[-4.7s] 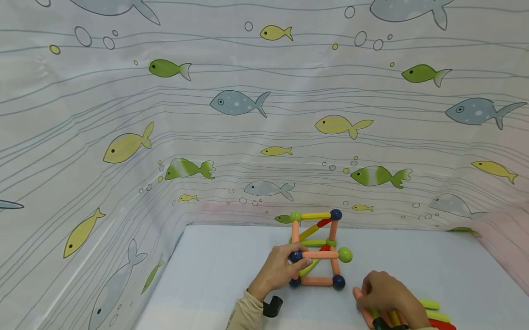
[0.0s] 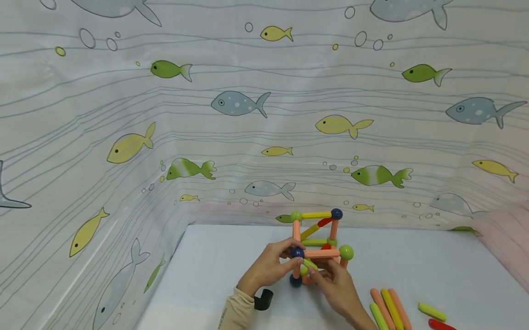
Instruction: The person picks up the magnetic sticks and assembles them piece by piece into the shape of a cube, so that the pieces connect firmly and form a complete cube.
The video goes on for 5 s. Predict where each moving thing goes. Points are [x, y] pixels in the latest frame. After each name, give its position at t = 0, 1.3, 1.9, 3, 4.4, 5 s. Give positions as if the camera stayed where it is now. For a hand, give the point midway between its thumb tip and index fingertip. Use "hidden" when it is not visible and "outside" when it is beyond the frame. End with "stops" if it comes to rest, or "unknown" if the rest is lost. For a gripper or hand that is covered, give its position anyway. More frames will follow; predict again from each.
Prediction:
long salmon magnetic stick: [400, 309] [401, 311] [376, 288] [322, 274] stops
right hand: [305, 264] [386, 299] [359, 277] [311, 275] stops

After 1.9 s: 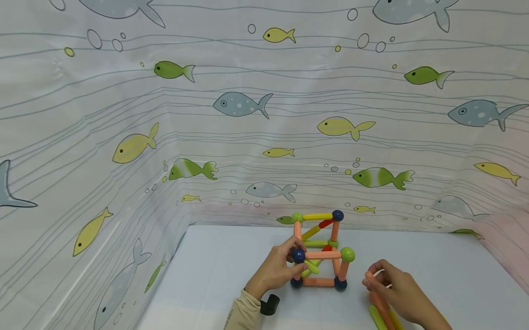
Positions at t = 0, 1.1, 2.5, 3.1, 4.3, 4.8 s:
long salmon magnetic stick: [378, 290] [323, 276] stops
right hand: [361, 278] [312, 276] [314, 274] [312, 273] [334, 267] [333, 270]

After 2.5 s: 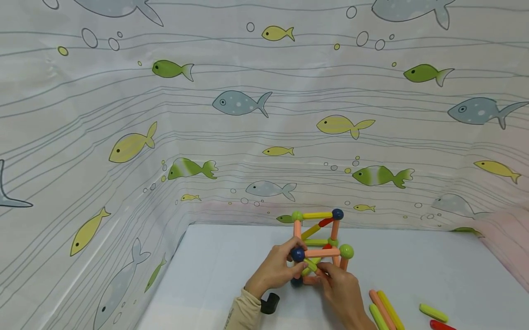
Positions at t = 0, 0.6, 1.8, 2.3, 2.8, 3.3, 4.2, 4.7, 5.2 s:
magnetic stick and ball cube frame: [320, 248] [319, 248] [318, 248] [319, 248] [319, 250] [319, 250] [328, 251] [328, 244] [329, 243]
long salmon magnetic stick: [344, 264] [344, 264] [340, 266] [341, 266] [342, 273] [307, 262] stops
left hand: [304, 260] [303, 260] [303, 260] [303, 260] [303, 261] [292, 264] [287, 258] [292, 254] [288, 240]
right hand: [313, 273] [312, 272] [334, 265] [333, 269] [333, 280] [333, 285] [325, 296] [306, 287] [359, 304]

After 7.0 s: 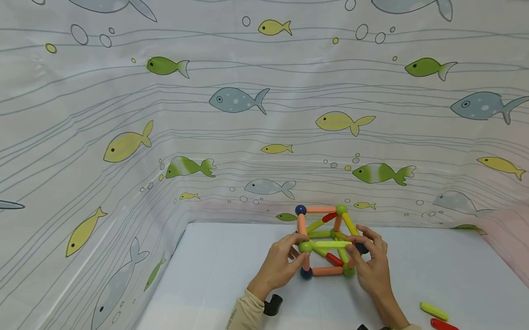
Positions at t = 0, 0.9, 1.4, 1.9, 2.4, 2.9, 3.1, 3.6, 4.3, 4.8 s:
long salmon magnetic stick: [384, 310] [384, 310] [384, 310] [384, 310] [384, 310] [380, 299] [378, 296] [347, 285] [324, 260] [325, 260]
left hand: [305, 249] [315, 250] [316, 250] [316, 250] [309, 249] [308, 249] stops
right hand: [342, 244] [340, 244] [353, 244] [348, 245] [368, 280] [369, 296] [367, 291] [336, 281] [314, 256] [315, 257]

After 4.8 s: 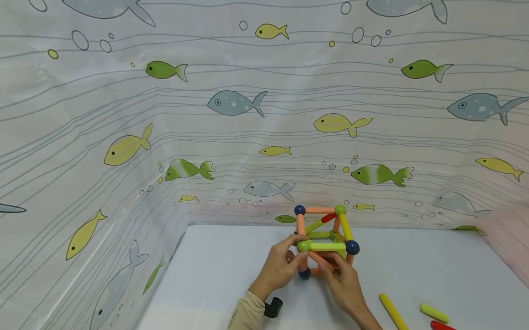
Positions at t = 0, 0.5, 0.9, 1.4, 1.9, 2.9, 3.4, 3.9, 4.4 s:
short lime magnetic stick: [434, 313] [434, 313] [434, 313] [434, 313] [396, 301] [343, 284] [337, 277] [338, 272] [337, 269]
right hand: [314, 259] [313, 259] [314, 260] [336, 275] [417, 309] [334, 284] [327, 277] [329, 273] [330, 269]

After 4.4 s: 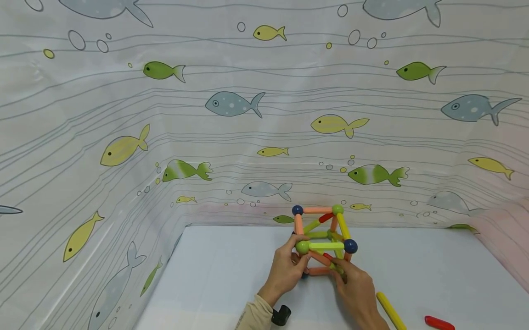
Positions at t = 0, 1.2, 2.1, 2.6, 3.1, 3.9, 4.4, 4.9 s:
long yellow magnetic stick: [392, 312] [392, 312] [372, 267] [359, 238] [324, 226] [317, 230] stops
short red magnetic stick: [440, 324] [440, 324] [440, 324] [440, 324] [440, 324] [440, 324] [440, 324] [413, 282]
right hand: [328, 268] [356, 278] [373, 251] [366, 225] [331, 213] [326, 220] [384, 269] [416, 324]

